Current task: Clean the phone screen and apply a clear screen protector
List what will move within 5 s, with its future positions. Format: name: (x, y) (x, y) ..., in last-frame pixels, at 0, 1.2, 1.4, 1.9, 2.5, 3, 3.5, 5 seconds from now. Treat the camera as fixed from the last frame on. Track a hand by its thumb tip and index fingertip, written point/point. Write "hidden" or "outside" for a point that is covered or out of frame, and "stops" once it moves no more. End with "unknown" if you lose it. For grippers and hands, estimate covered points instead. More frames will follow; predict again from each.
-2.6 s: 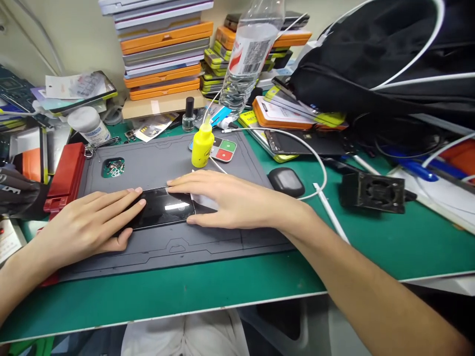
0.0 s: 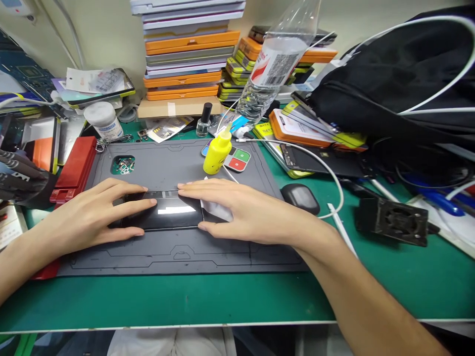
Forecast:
right hand: (199, 222)/(171, 197) (190, 226)/(183, 192) (190, 230)/(183, 193) (193, 229)/(184, 194) (193, 229)/(185, 193) (194, 229)/(186, 194) (194, 227)/(188, 195) (189, 229)/(181, 194)

